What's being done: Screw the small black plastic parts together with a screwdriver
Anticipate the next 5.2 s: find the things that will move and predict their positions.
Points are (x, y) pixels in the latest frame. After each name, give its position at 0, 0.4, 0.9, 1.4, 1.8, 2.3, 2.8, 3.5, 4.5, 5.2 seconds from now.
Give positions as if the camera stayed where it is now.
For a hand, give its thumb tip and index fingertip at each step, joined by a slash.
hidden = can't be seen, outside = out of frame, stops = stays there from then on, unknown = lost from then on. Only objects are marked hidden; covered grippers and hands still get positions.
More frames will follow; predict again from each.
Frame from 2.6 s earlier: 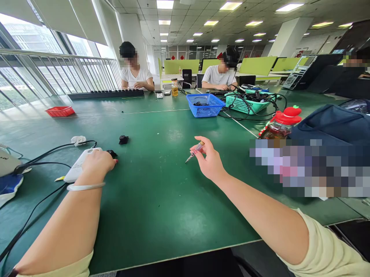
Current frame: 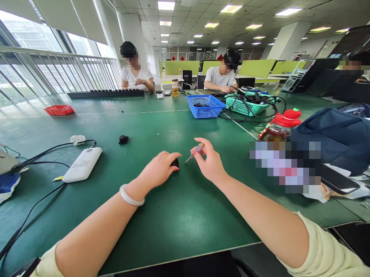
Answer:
small clear-handled screwdriver: (195, 152) (196, 155) (190, 161) (187, 167) (194, 162) (192, 165) (189, 177) (195, 163) (187, 181) (180, 183)
right hand: (195, 151)/(194, 140) (196, 158)/(194, 146) (190, 162)/(186, 152) (186, 168)/(184, 170) (192, 164)/(193, 161) (191, 167)/(190, 165) (186, 176)/(184, 178) (193, 163)/(194, 162) (185, 179)/(184, 184) (180, 195)/(181, 203)

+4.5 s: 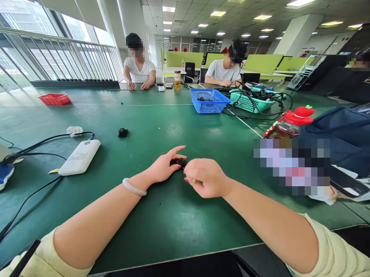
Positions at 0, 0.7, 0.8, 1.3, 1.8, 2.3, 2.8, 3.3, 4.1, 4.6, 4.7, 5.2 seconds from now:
small clear-handled screwdriver: (191, 178) (183, 180) (185, 178) (184, 180) (182, 188) (183, 186) (182, 186) (186, 180) (182, 185) (195, 169) (192, 173) (202, 153)
left hand: (179, 167)/(185, 147) (179, 168)/(185, 148) (179, 168)/(185, 148) (179, 168)/(185, 149) (179, 168)/(186, 149) (178, 165)/(178, 159) stops
right hand: (189, 177)/(188, 182) (183, 193)/(184, 201) (183, 194)/(184, 201) (184, 193)/(185, 201) (176, 206)/(182, 200) (177, 203)/(182, 197) (178, 201)/(182, 197) (185, 189)/(185, 192) (185, 189)/(181, 193) (193, 170)/(191, 175) (193, 173)/(189, 180) (200, 154)/(205, 153)

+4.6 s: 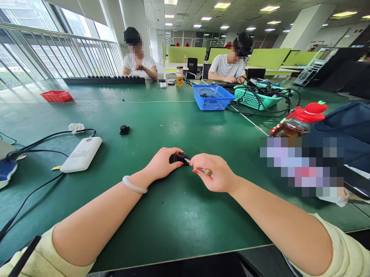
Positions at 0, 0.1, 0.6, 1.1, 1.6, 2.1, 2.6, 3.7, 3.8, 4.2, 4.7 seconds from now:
small clear-handled screwdriver: (199, 168) (196, 172) (206, 152) (207, 149) (206, 150) (207, 148) (210, 146) (200, 156) (200, 157) (217, 149) (212, 148)
left hand: (182, 163)/(183, 155) (181, 163)/(183, 155) (182, 163)/(183, 155) (180, 163)/(185, 155) (181, 163)/(185, 155) (182, 163)/(183, 154) (182, 165)/(184, 154) (185, 169)/(188, 159) (185, 168)/(188, 159) (183, 160)/(185, 151) (173, 162)/(175, 151)
right hand: (197, 169)/(195, 174) (197, 172)/(193, 179) (204, 152)/(209, 151) (208, 148)/(213, 145) (206, 148)/(211, 147) (210, 144)/(213, 143) (211, 142)/(216, 141) (199, 155)/(198, 147) (197, 157)/(195, 149) (218, 147)/(224, 136) (212, 144)/(214, 136)

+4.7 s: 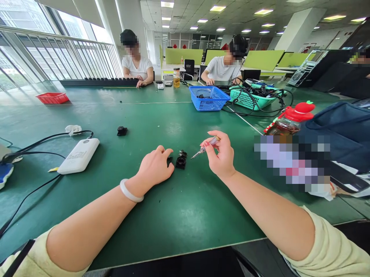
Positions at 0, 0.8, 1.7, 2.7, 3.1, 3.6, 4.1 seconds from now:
small black plastic assembly: (181, 160) (183, 158) (117, 144) (110, 147) stops
left hand: (170, 161)/(171, 151) (183, 163)/(190, 157) (120, 145)/(120, 140) (100, 133)/(102, 130) (107, 140)/(107, 136) (106, 143)/(106, 139) (103, 146)/(109, 140)

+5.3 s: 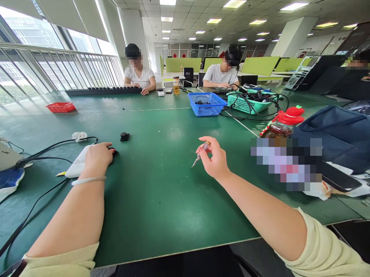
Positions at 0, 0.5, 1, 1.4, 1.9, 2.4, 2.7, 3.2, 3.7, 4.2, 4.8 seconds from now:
small clear-handled screwdriver: (201, 155) (200, 155) (200, 154) (201, 154) (200, 152) (198, 155) (195, 156) (198, 165) stops
small black plastic assembly: (114, 152) (113, 153) (116, 152) (116, 151) (161, 147) (181, 162) stops
left hand: (114, 150)/(110, 145) (116, 158)/(106, 155) (114, 145)/(109, 145) (121, 152)/(113, 144) (157, 151)/(160, 140) (183, 165)/(186, 150) (183, 165)/(186, 151) (184, 164)/(185, 154) (184, 165)/(185, 159) stops
right hand: (200, 149)/(199, 142) (200, 149)/(199, 142) (200, 149)/(199, 141) (200, 149)/(199, 142) (200, 148)/(200, 141) (199, 153)/(200, 149) (195, 157)/(194, 155) (189, 161)/(188, 168) (198, 154)/(199, 171) (195, 158)/(197, 173) (194, 155)/(193, 167)

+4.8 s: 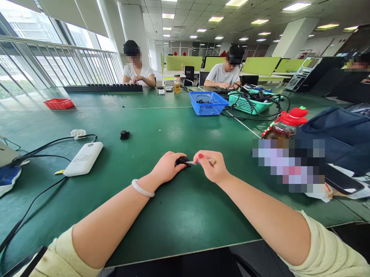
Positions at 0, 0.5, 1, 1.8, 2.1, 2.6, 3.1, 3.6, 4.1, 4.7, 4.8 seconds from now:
small clear-handled screwdriver: (201, 162) (205, 162) (204, 164) (197, 177) (197, 175) (186, 184) (204, 157) (210, 150) (208, 150) stops
right hand: (198, 154)/(195, 166) (206, 151)/(200, 167) (201, 156)/(200, 170) (187, 181)/(195, 181) (189, 179)/(195, 180) (174, 197)/(188, 189) (200, 146)/(200, 162) (219, 130)/(214, 148) (212, 133)/(213, 150) (208, 135)/(206, 152) (208, 135)/(207, 151)

